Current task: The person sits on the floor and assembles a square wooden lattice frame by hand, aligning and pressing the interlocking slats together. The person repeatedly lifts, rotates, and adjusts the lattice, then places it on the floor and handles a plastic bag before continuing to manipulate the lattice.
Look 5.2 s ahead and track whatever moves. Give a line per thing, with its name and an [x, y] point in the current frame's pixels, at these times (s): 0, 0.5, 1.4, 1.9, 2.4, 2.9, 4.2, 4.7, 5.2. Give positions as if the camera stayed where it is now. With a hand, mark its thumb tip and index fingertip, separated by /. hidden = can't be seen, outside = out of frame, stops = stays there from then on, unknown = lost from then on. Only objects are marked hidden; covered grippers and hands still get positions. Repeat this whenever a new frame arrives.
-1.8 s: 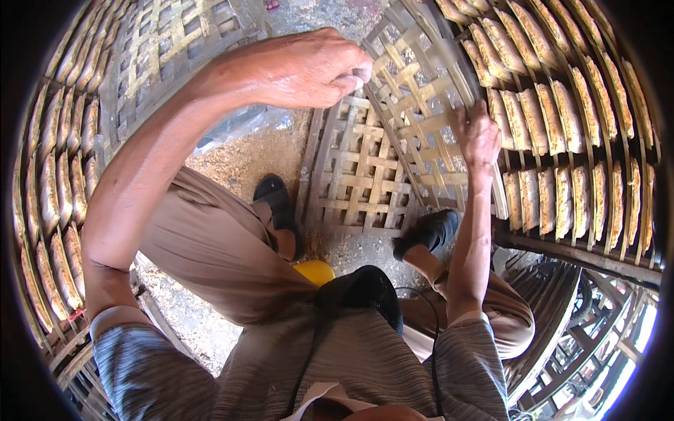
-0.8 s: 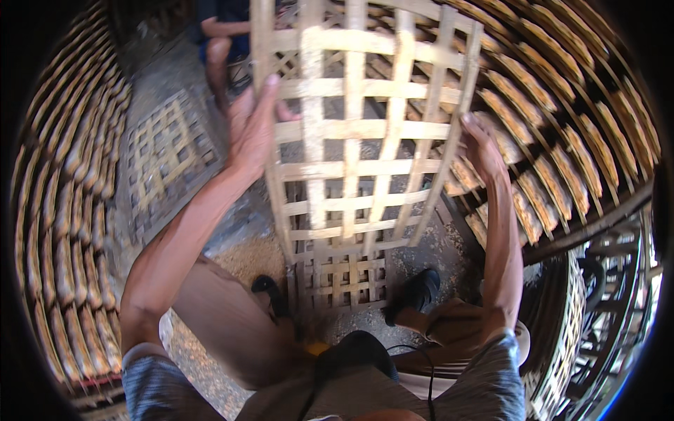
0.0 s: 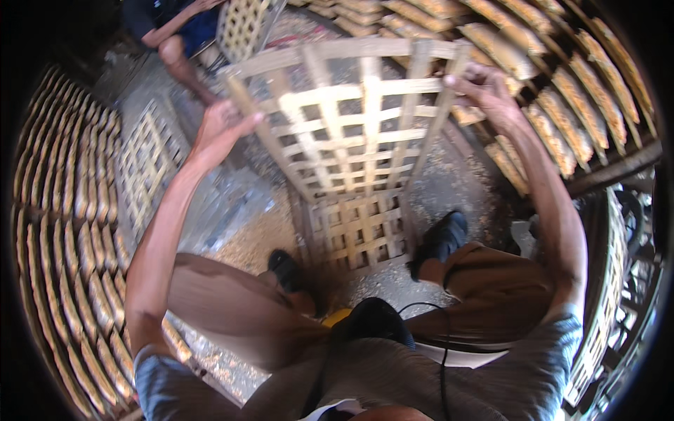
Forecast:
left hand: [259, 113]/[260, 104] [292, 118]/[285, 107] [286, 115]/[282, 104] [273, 110]/[273, 91] [286, 128]/[282, 116] [293, 127]/[286, 114] [278, 97]/[279, 88] [257, 54]/[251, 59] [328, 66]/[316, 38]
right hand: [448, 81]/[448, 76] [466, 82]/[461, 74] [465, 87]/[458, 79] [467, 86]/[459, 81] [472, 88]/[464, 82] [466, 88]/[459, 81] [464, 87]/[454, 82] [464, 89]/[459, 91] [469, 96]/[465, 97]

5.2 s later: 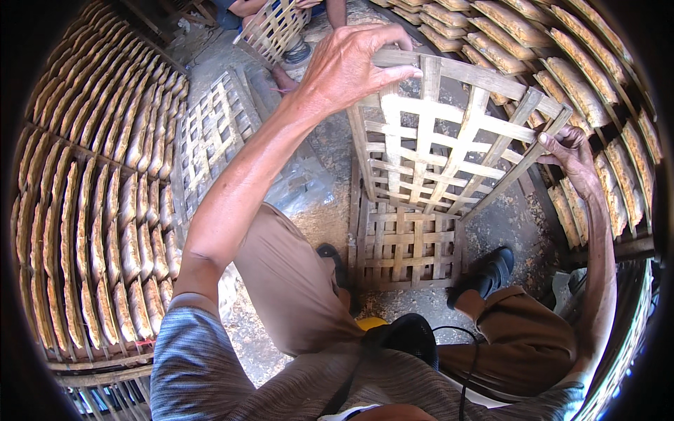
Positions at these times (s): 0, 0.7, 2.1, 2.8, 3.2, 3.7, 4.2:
left hand: [413, 78]/[403, 47] [401, 79]/[403, 63] [375, 96]/[368, 88] [369, 89]/[371, 80] [362, 101]/[358, 94] [364, 106]/[356, 97] [364, 107]/[356, 97]
right hand: [542, 135]/[537, 135] [452, 87]/[447, 79] [524, 116]/[527, 114] [557, 107]/[553, 102] [538, 137]/[538, 129] [508, 153]/[510, 140] [525, 128]/[521, 122]

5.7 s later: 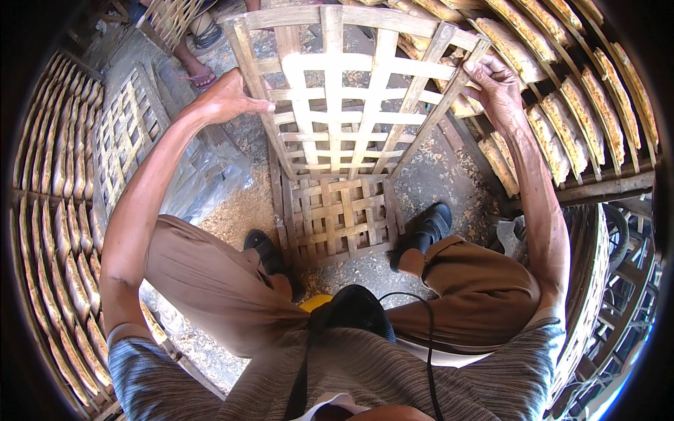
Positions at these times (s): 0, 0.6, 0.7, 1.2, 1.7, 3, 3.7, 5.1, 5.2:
woven bamboo lattice tray: [345, 105] [344, 108] [342, 110] [338, 116] [333, 128] [367, 58] [341, 78] [372, 83] [373, 84]
left hand: [272, 107]/[267, 87] [254, 36]/[262, 31] [254, 39]/[263, 30] [268, 52]/[277, 37] [288, 69]/[310, 53] [228, 57]/[252, 47] [206, 65]/[225, 70] [225, 102]/[246, 99] [233, 108]/[249, 101]
right hand: [469, 67]/[465, 58] [470, 61]/[466, 52] [468, 62]/[463, 50] [418, 55]/[413, 48] [383, 76]/[386, 62] outside/[520, 7] outside/[568, 3] [507, 120]/[492, 135] [510, 121]/[495, 139]

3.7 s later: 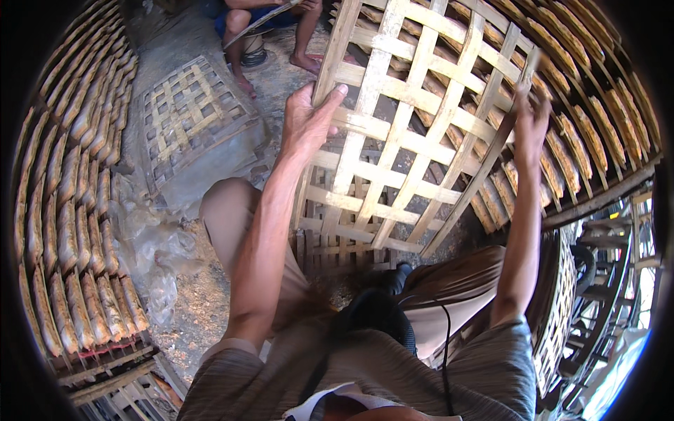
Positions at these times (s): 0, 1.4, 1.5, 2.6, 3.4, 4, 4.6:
woven bamboo lattice tray: [411, 121] [420, 128] [420, 129] [407, 136] [415, 137] [424, 142] [440, 140]
left hand: [346, 84]/[342, 92] [343, 111]/[347, 116] [346, 117]/[348, 118] [342, 142]/[338, 134] [354, 146]/[349, 146] [353, 162]/[347, 159] [356, 155]/[349, 149]
right hand: [523, 89]/[532, 89] [487, 160]/[477, 169] [489, 161]/[479, 172] [485, 165]/[475, 166] [491, 169]/[480, 168] [497, 173]/[489, 170] [502, 179]/[495, 175]

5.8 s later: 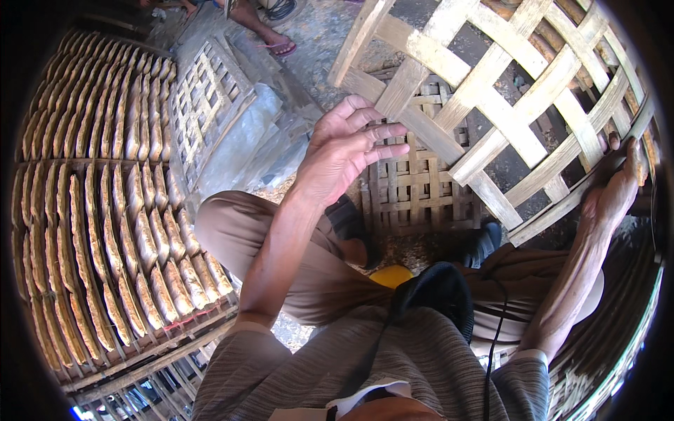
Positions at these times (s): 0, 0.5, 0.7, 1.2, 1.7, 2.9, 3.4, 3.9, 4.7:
woven bamboo lattice tray: [516, 47] [483, 76] [493, 66] [453, 42] [444, 25] [488, 47] [494, 66] [481, 46] [483, 46]
left hand: [378, 114]/[380, 112] [399, 161]/[404, 149] [345, 123]/[353, 117] [310, 87]/[326, 109] [292, 94]/[311, 117] [292, 112]/[309, 132] [289, 118]/[307, 134] [295, 103]/[313, 125] [295, 104]/[312, 128]
right hand: [630, 142]/[622, 132] [624, 135]/[617, 119] [623, 135]/[611, 122] [599, 115]/[572, 103] [587, 114]/[572, 94] [595, 110]/[599, 104] [601, 112]/[599, 111] [594, 115]/[588, 107] [606, 115]/[588, 113]

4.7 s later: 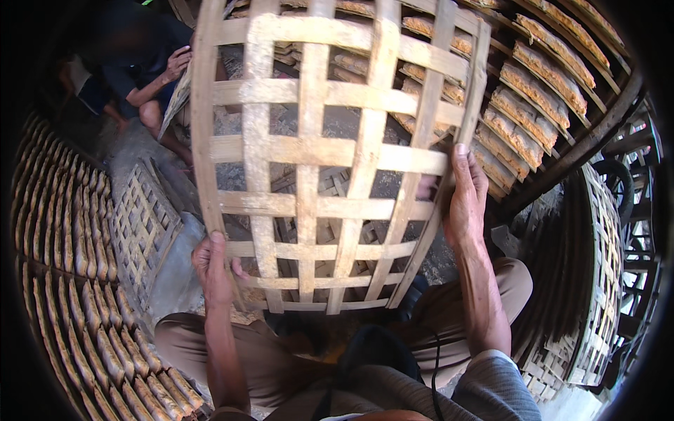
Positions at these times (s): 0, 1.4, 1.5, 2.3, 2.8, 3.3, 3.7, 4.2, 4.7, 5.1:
woven bamboo lattice tray: [332, 153] [283, 165] [284, 162] [239, 142] [262, 148] [274, 117] [270, 133] [295, 178] [310, 201] [306, 225]
left hand: [212, 232]/[228, 249] [194, 221]/[216, 228] [192, 221]/[214, 227] [170, 225]/[189, 224] [190, 226]/[217, 230] [214, 229]/[236, 236] [203, 227]/[224, 235] [223, 228]/[235, 205] [207, 214]/[230, 209] [197, 224]/[214, 224]
right hand: [454, 148]/[440, 155] [414, 174]/[403, 189] [409, 179]/[403, 200] [401, 219]/[398, 214] [345, 235]/[345, 182] [343, 244]/[340, 221] [404, 182]/[410, 153] [438, 174]/[418, 171] [435, 134]/[418, 137] [415, 150]/[408, 153]

